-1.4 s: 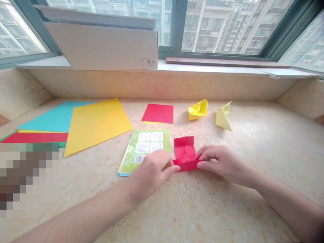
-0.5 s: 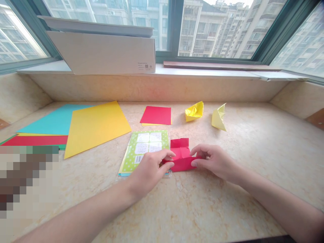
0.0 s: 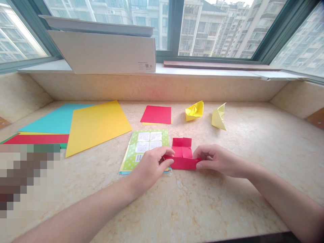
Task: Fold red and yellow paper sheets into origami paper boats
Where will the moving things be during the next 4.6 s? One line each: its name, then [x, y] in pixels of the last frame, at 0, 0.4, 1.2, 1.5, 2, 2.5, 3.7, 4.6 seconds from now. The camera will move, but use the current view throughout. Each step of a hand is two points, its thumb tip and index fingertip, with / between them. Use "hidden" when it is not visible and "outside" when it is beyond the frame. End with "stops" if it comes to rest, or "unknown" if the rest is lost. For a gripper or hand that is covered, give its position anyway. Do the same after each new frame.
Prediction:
partly folded red origami paper: [182, 155] [182, 156] [184, 168] stops
left hand: [172, 161]/[175, 157] [173, 163]/[174, 156] [174, 176]/[177, 180] [173, 175]/[177, 177] [176, 175]/[176, 178] [175, 172]/[176, 176] [181, 184]/[176, 178] [184, 191]/[183, 195]

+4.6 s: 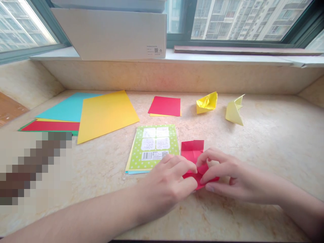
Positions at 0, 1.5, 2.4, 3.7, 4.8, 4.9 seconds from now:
partly folded red origami paper: [194, 162] [195, 161] [195, 161] [196, 160] [190, 156] [192, 157]
left hand: [193, 186]/[192, 190] [192, 180]/[193, 180] [187, 175]/[190, 172] [192, 182]/[196, 181] [196, 193]/[193, 178] [197, 190]/[193, 178]
right hand: [208, 189]/[201, 191] [208, 183]/[205, 188] [203, 174]/[201, 179] [213, 173]/[214, 180] [206, 166]/[209, 172] [205, 164]/[210, 171]

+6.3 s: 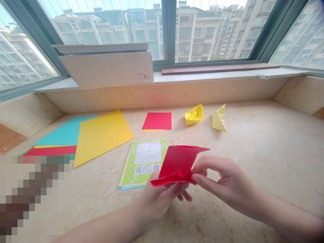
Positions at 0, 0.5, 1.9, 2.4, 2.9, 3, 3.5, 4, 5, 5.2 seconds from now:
partly folded red origami paper: [178, 165] [180, 165] [180, 186] [174, 177] [176, 174] [178, 171] [176, 160] [177, 161] [174, 155] [176, 162]
left hand: [191, 179]/[194, 188] [197, 180]/[197, 200] [187, 173]/[184, 184] [183, 167]/[184, 166] [170, 159]/[187, 166] [171, 166]/[189, 167] [182, 166]/[183, 160] [184, 168]/[184, 163] [183, 170]/[182, 160] [179, 168]/[178, 166]
right hand: [193, 176]/[194, 183] [190, 176]/[199, 186] [196, 177]/[200, 181] [195, 179]/[185, 169] [191, 173]/[197, 172] [192, 169]/[199, 167] [193, 160]/[192, 157] [196, 160]/[193, 170] [196, 164]/[191, 152] [199, 171]/[194, 172]

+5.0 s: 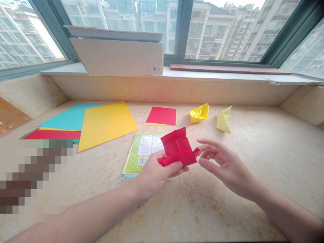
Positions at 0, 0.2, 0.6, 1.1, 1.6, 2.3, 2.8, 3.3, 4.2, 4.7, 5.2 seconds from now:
partly folded red origami paper: [178, 149] [180, 155] [182, 159] [187, 163] [191, 158] [186, 154] [179, 146] [178, 145] [185, 150] [184, 149] [179, 143]
left hand: [187, 164]/[185, 155] [182, 162]/[182, 160] [183, 163]/[177, 159] [183, 167]/[179, 162] [185, 161]/[180, 159] [192, 163]/[192, 168] [184, 153]/[183, 160] [181, 149]/[186, 160] [181, 148]/[184, 169] [181, 149]/[185, 171] [190, 160]/[188, 164]
right hand: [200, 160]/[196, 147] [203, 166]/[198, 167] [204, 169]/[202, 170] [202, 159]/[203, 163] [195, 169]/[193, 162] [191, 169]/[196, 154] [191, 169]/[191, 167] [190, 168]/[190, 168] [181, 179]/[176, 178] [181, 173]/[182, 178] [186, 167]/[188, 166]

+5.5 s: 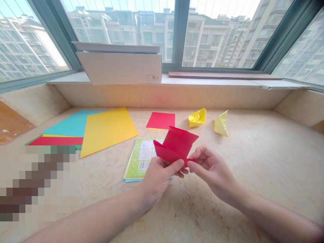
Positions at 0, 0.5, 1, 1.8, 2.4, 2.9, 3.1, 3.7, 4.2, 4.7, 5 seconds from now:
partly folded red origami paper: [176, 146] [176, 151] [180, 153] [179, 155] [179, 156] [182, 160] [180, 156] [179, 155] [185, 160] [199, 174] [199, 176]
left hand: [186, 160]/[186, 163] [186, 160]/[186, 162] [186, 159]/[188, 162] [188, 161]/[189, 162] [188, 161]/[188, 160] [188, 160]/[191, 162] [183, 153]/[187, 160] [178, 150]/[188, 162] [181, 161]/[190, 167] [182, 171]/[193, 192] [183, 170]/[191, 195]
right hand: [189, 161]/[194, 161] [188, 163]/[181, 157] [190, 163]/[193, 171] [192, 163]/[202, 172] [192, 159]/[197, 170] [187, 166]/[193, 176] [189, 160]/[185, 160] [188, 166]/[194, 178] [197, 162]/[198, 175] [204, 173]/[203, 179] [204, 174]/[202, 179]

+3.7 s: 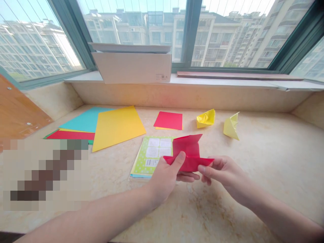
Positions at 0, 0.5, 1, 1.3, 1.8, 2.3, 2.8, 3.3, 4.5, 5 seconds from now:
partly folded red origami paper: [187, 155] [193, 160] [208, 176] [207, 177] [205, 176] [206, 175] [207, 178] [205, 179] [208, 181] [204, 173]
left hand: [187, 150]/[196, 163] [190, 161]/[198, 167] [191, 171]/[200, 194] [192, 170]/[199, 196] [187, 164]/[197, 194] [199, 178]/[198, 189] [195, 172]/[195, 188] [200, 180]/[201, 184] [198, 180]/[199, 185] [191, 167]/[190, 176]
right hand: [197, 166]/[202, 179] [206, 163]/[206, 176] [213, 175]/[211, 181] [212, 176]/[210, 181] [213, 177]/[211, 183] [213, 179]/[213, 181] [216, 180]/[208, 176] [211, 180]/[205, 179] [213, 184]/[203, 176] [208, 181]/[200, 179]

